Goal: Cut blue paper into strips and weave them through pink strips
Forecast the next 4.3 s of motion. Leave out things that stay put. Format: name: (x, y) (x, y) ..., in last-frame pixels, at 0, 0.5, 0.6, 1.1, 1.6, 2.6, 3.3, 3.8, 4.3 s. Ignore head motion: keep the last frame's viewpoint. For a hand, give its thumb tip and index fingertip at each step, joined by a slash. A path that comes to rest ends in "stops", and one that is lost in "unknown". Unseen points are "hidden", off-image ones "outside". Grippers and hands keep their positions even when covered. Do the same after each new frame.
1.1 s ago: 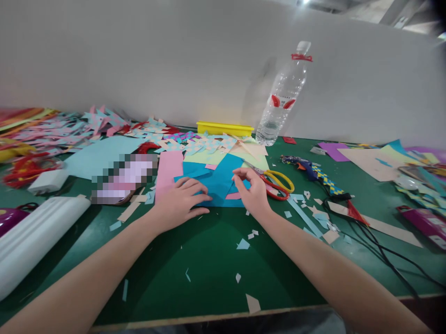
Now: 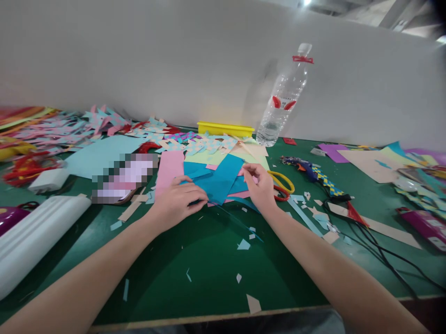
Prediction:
blue paper strip: (226, 212) (224, 220) (224, 211) (222, 208) (223, 200) (212, 183) (214, 186) (213, 185) (217, 189)
left hand: (206, 200)/(206, 204) (207, 195)/(204, 195) (205, 192)/(202, 193) (207, 195)/(208, 193) (212, 207)/(218, 207) (204, 193)/(208, 178) (203, 189)/(202, 183) (201, 187)/(203, 177) (204, 192)/(209, 179)
right hand: (246, 172)/(243, 168) (239, 179)/(233, 175) (235, 185)/(228, 178) (222, 201)/(212, 190) (233, 191)/(216, 175) (221, 194)/(221, 172) (231, 183)/(229, 175) (223, 191)/(225, 176) (219, 199)/(223, 172)

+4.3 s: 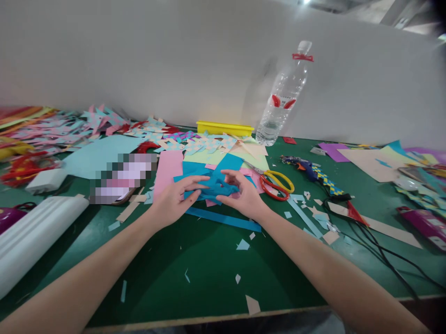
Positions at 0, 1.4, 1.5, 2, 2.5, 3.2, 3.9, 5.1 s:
wide blue paper piece: (226, 168) (226, 168) (226, 168) (226, 168) (226, 168) (226, 168) (223, 177) (238, 141)
blue paper strip: (216, 189) (213, 195) (213, 195) (209, 185) (209, 182) (208, 183) (187, 171) (196, 175)
left hand: (203, 191)/(208, 179) (209, 198)/(209, 195) (209, 197)/(209, 196) (198, 184)/(198, 184) (194, 183)/(195, 182) (192, 181)/(192, 180) (174, 174)/(172, 165) (186, 178)/(191, 175)
right hand: (218, 199)/(222, 172) (219, 195)/(221, 193) (218, 196)/(220, 193) (223, 189)/(223, 186) (226, 185)/(225, 183) (226, 184)/(226, 185) (215, 206)/(218, 185) (253, 136)/(256, 142)

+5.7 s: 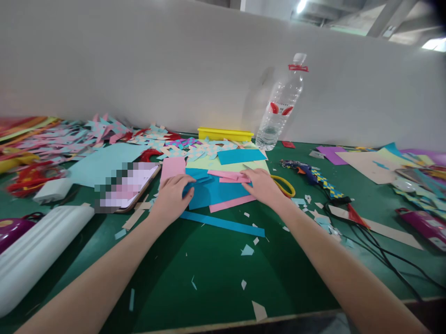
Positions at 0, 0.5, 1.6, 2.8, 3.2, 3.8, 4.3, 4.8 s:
folded pink paper strip: (226, 174) (225, 175) (230, 174) (250, 164) (266, 146) (228, 174) (225, 191) (223, 197)
left hand: (192, 188)/(196, 183) (191, 188)/(193, 181) (191, 191)/(194, 182) (191, 192)/(194, 182) (192, 189)/(193, 178) (189, 183)/(190, 173) (190, 183)/(191, 173) (191, 185)/(193, 176)
right hand: (245, 183)/(239, 174) (235, 193)/(233, 179) (246, 183)/(239, 180) (260, 169)/(259, 172) (277, 166)/(274, 165) (242, 178)/(241, 182) (237, 185)/(236, 179) (220, 222)/(221, 210)

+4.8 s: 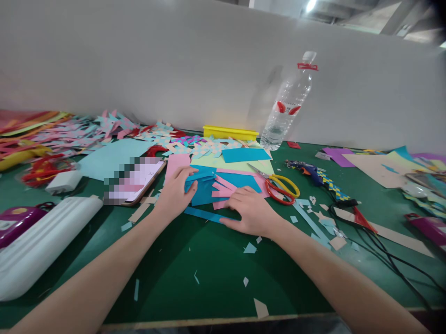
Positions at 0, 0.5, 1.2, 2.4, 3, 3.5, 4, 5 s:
blue paper strip: (219, 219) (218, 217) (210, 213) (214, 171) (213, 171) (208, 177) (199, 159) (220, 191)
left hand: (196, 181)/(198, 172) (196, 181)/(199, 173) (193, 179)/(195, 171) (190, 183)/(194, 176) (189, 180)/(193, 179) (195, 186)/(194, 182) (194, 172)/(194, 172) (217, 193)/(220, 193)
right hand: (223, 219)/(225, 207) (223, 222)/(223, 219) (227, 214)/(218, 211) (241, 171)/(236, 171) (238, 187)/(232, 187) (239, 189)/(232, 187) (238, 188)/(232, 181) (225, 209)/(219, 195)

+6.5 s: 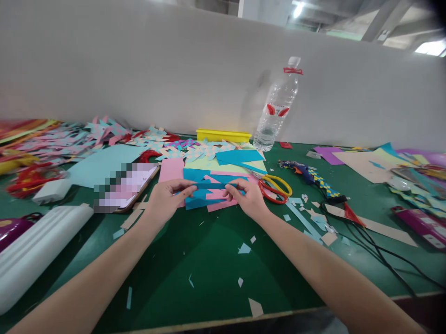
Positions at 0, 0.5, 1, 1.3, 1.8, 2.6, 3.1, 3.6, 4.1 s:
blue paper strip: (210, 186) (211, 186) (211, 186) (212, 187) (200, 183) (201, 183) (206, 184) (207, 185) (210, 186)
folded pink paper strip: (220, 196) (220, 196) (220, 196) (220, 196) (220, 196) (237, 173) (241, 181) (243, 175) (240, 186)
left hand: (198, 189)/(196, 186) (197, 188)/(195, 185) (196, 187)/(193, 186) (194, 187)/(193, 185) (187, 182)/(185, 181) (188, 181)/(186, 181) (199, 189)/(198, 190) (191, 183)/(189, 184) (191, 183)/(189, 184)
right hand: (227, 187)/(225, 190) (229, 184)/(228, 190) (228, 186)/(227, 192) (233, 182)/(229, 184) (226, 198)/(223, 192) (241, 174)/(240, 174) (244, 172)/(240, 172) (244, 176)/(244, 165) (242, 176)/(238, 171)

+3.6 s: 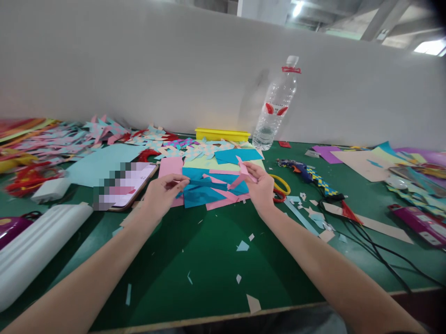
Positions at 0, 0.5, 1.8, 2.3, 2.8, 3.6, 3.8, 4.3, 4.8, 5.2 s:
blue paper strip: (206, 184) (209, 184) (220, 187) (214, 189) (219, 192) (223, 181) (222, 180) (222, 191) (225, 186) (225, 188)
folded pink paper strip: (241, 173) (238, 184) (224, 196) (224, 206) (221, 208) (211, 201) (211, 200) (215, 204) stops
left hand: (190, 182)/(188, 182) (190, 182)/(188, 182) (196, 187)/(196, 185) (199, 188)/(199, 188) (200, 191)/(200, 190) (200, 188)/(198, 189) (199, 188)/(197, 186) (199, 189)/(197, 189) (202, 192)/(200, 194) (203, 193)/(201, 192)
right hand: (243, 174)/(243, 164) (240, 174)/(237, 169) (229, 189)/(227, 187) (225, 192)/(220, 194) (225, 191)/(223, 197) (216, 196)/(209, 194) (212, 198)/(211, 192) (214, 198)/(207, 193) (213, 196)/(208, 201) (213, 198)/(206, 202)

